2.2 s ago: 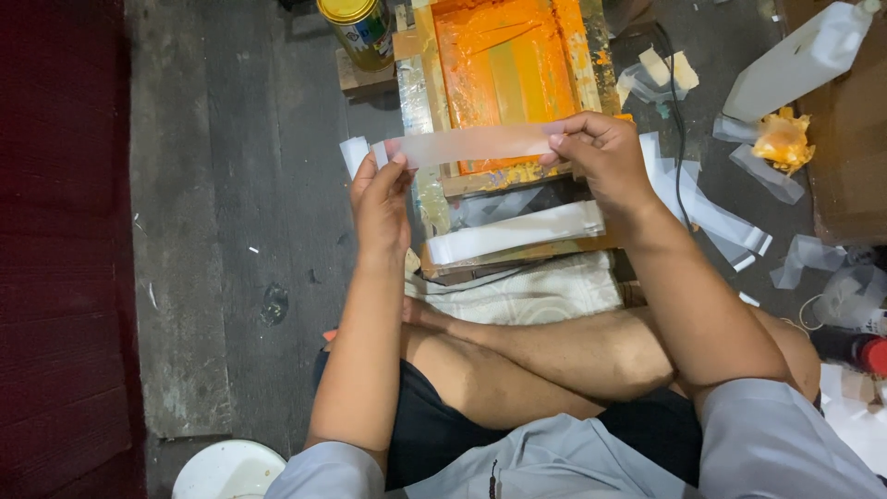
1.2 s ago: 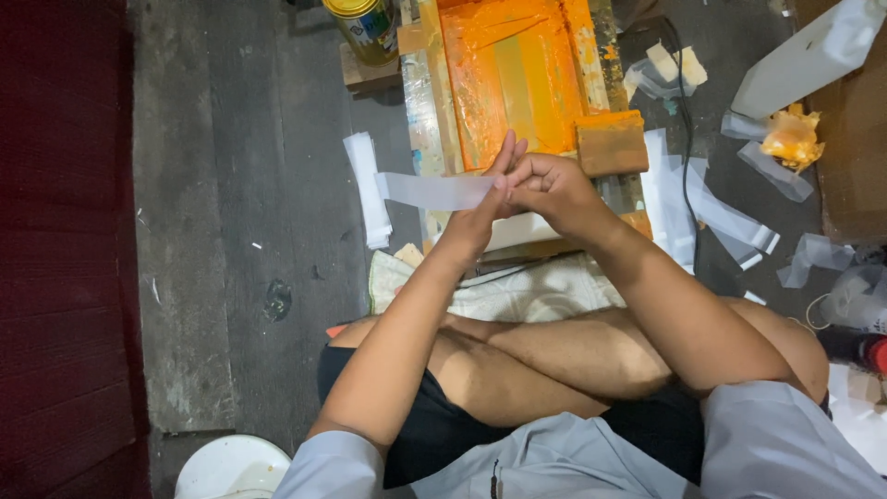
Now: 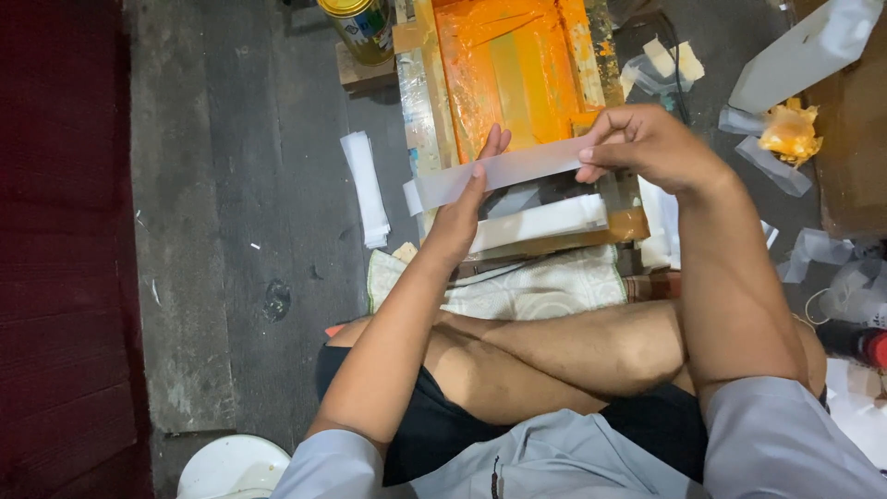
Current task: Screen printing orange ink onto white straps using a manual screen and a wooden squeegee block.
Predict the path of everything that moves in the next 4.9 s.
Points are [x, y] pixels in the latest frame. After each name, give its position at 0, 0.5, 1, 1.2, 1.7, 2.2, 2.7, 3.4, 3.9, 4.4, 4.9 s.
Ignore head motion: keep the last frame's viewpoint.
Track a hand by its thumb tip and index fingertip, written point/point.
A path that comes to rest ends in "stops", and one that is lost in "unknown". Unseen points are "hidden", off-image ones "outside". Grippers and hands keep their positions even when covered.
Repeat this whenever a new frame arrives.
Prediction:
translucent white strap: [499, 171] [538, 153] [538, 152] [530, 154] [521, 145] [524, 133] [524, 133] [538, 153] [556, 179] [535, 168] [467, 152]
left hand: [478, 162]/[495, 128] [459, 156]/[479, 129] [454, 163]/[467, 157] [449, 167]/[453, 169] [429, 168]/[441, 157] [434, 162]/[435, 148] [434, 165]/[430, 153] [467, 175]/[455, 168] [499, 193]/[486, 183] [450, 171]/[438, 167] [392, 157]/[380, 157]
right hand: [589, 155]/[581, 150] [630, 146]/[631, 144] [620, 143]/[623, 144] [612, 141]/[619, 143] [604, 132]/[605, 133] [613, 113]/[613, 105] [610, 122]/[621, 83] [512, 183]/[501, 119] [504, 176]/[488, 149] [521, 157]/[505, 136] [539, 139]/[519, 126]

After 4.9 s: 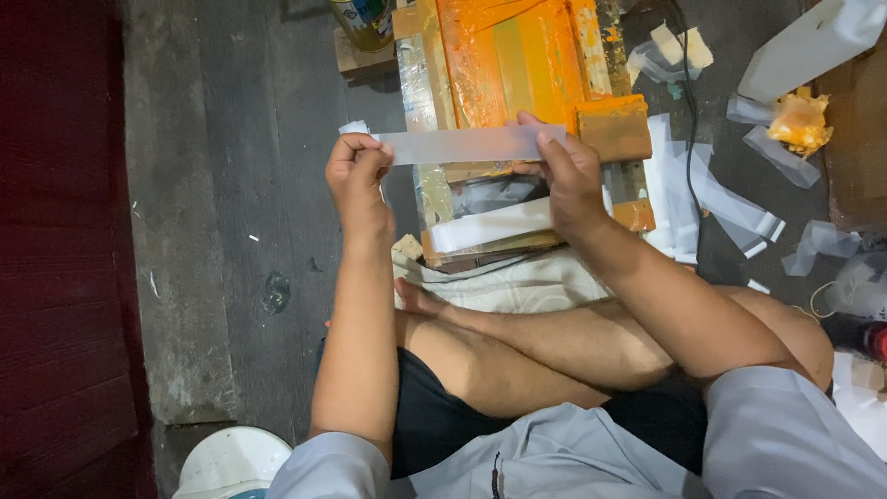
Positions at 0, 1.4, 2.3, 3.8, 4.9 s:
translucent white strap: [468, 144] [460, 168] [476, 176] [420, 162] [354, 170]
left hand: [391, 149]/[378, 149] [491, 166]/[477, 112] [482, 161]/[499, 122] [354, 199]/[358, 189] [367, 213]/[366, 207]
right hand: [542, 131]/[521, 118] [533, 161]/[533, 145] [548, 163]/[547, 153] [489, 131]/[488, 128] [358, 123]/[349, 127]

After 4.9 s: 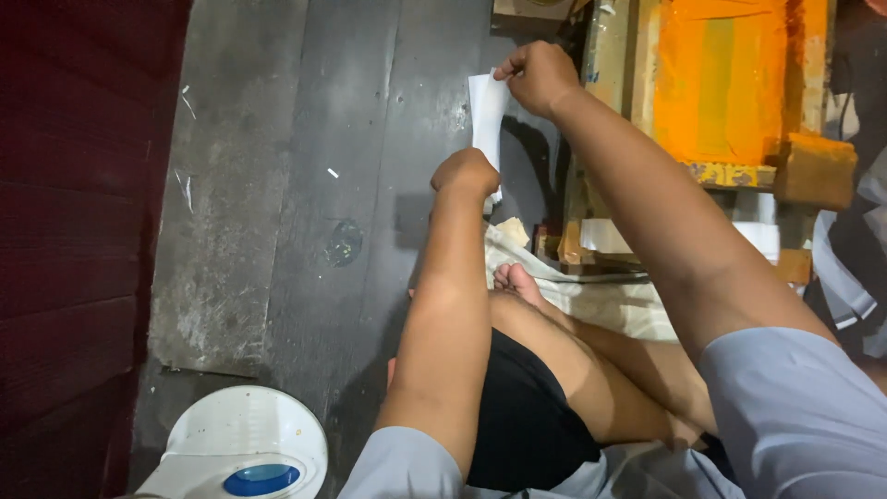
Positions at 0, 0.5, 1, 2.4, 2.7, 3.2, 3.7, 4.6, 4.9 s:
translucent white strap: hidden hidden hidden [696, 239] [685, 235] [692, 236] [753, 218] [731, 182] [745, 183]
left hand: [483, 187]/[477, 178] [510, 169]/[467, 140] [502, 167]/[473, 141] [636, 259]/[639, 217] [625, 256]/[627, 223] [641, 254]/[650, 222] [694, 243]/[713, 200] [666, 171]/[652, 156] [763, 177]/[721, 128]
right hand: [517, 79]/[502, 79] [475, 93]/[481, 54] [470, 95]/[481, 59] [751, 258]/[751, 221] [731, 256]/[733, 221] [738, 256]/[741, 219] [804, 239]/[827, 187] [815, 206]/[818, 191] [812, 205]/[813, 188]

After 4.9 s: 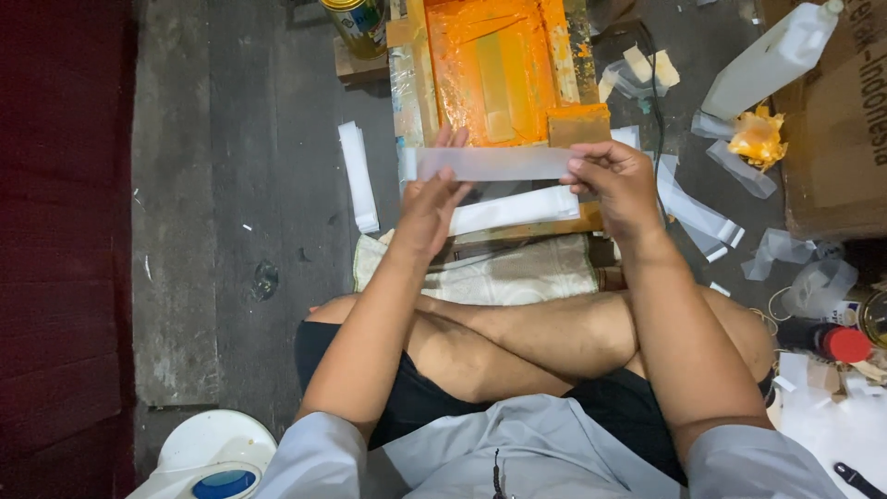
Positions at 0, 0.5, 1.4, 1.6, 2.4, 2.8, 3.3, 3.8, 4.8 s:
translucent white strap: [493, 164] [454, 203] [492, 180] [510, 170] [541, 150] [570, 187] [602, 205] [560, 187] [500, 167]
left hand: [452, 160]/[450, 130] [525, 192]/[524, 144] [493, 171]/[506, 142] [484, 164]/[498, 134] [459, 159]/[472, 160] [483, 174]/[488, 173] [521, 211]/[517, 205] [480, 194]/[478, 188] [427, 174]/[426, 170]
right hand: [574, 164]/[577, 151] [524, 201]/[526, 189] [573, 170]/[579, 157] [592, 159]/[601, 148] [629, 145]/[618, 123] [545, 193]/[549, 132] [523, 197]/[506, 165] [549, 177]/[531, 151] [571, 155]/[555, 159]

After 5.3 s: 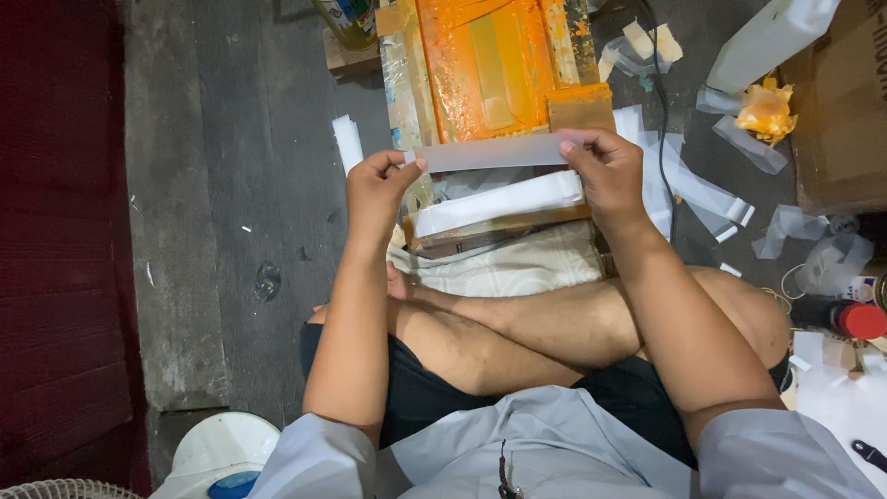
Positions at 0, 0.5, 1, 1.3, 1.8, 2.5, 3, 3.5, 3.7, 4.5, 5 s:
translucent white strap: [491, 152] [495, 147] [496, 147] [503, 145] [513, 161] [469, 197] [463, 206] [477, 126] [481, 121] [497, 117] [492, 120]
wooden printing screen with orange ink: [485, 61] [485, 61] [485, 61] [485, 61] [485, 61] [487, 55] [487, 46] [483, 14] [477, 6] stops
wooden squeegee block: [581, 111] [581, 111] [581, 111] [581, 111] [581, 111] [568, 111] [577, 85] [586, 9] outside stops
left hand: [420, 165]/[413, 162] [415, 161]/[417, 158] [417, 155]/[417, 156] [430, 165]/[416, 158] [449, 211]/[460, 187] [429, 225]/[444, 204] [431, 228]/[448, 208] [467, 185]/[471, 148] [484, 185]/[479, 146] [517, 203]/[496, 168] [519, 201]/[494, 171]
right hand: [558, 146]/[562, 133] [566, 140]/[571, 131] [573, 137]/[575, 127] [574, 138]/[581, 127] [588, 132]/[598, 107] [559, 152]/[552, 91] [565, 126]/[563, 85] [565, 64]/[577, 12] [565, 45]/outside [564, 44]/outside [569, 46]/outside

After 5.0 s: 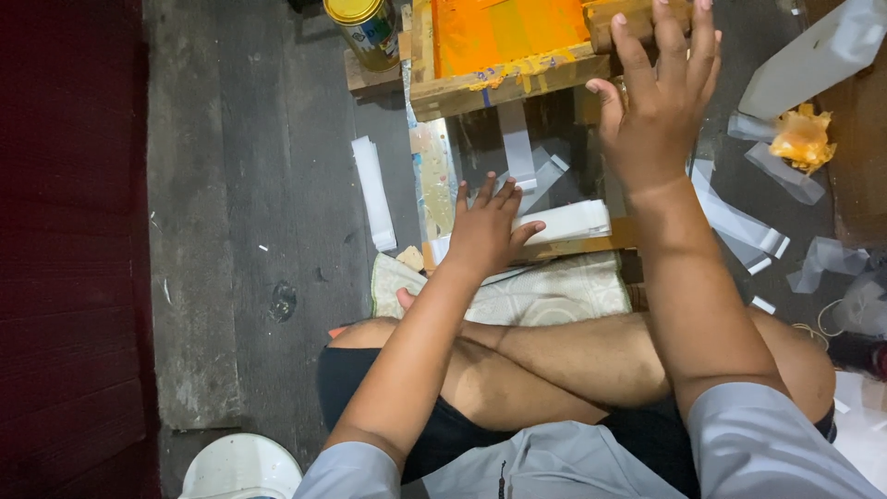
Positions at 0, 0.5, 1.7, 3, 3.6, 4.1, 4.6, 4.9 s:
wooden printing screen with orange ink: [509, 33] [511, 36] [512, 50] [502, 71] [499, 73] [497, 70] [493, 73] [490, 72]
wooden squeegee block: [631, 24] [633, 26] [623, 59] [551, 115] [504, 109] [521, 139] [498, 85] [505, 110]
left hand: [540, 224]/[516, 192] [536, 222]/[515, 192] [514, 188]/[498, 187] [472, 185]/[441, 159] [465, 182]/[441, 160] stops
right hand: [600, 72]/[613, 20] [600, 78]/[615, 23] [589, 116]/[617, 49] [541, 84]/[523, 78] [514, 127]/[500, 117] [517, 135]/[510, 137] [501, 88]/[495, 89] [507, 124]/[493, 106]

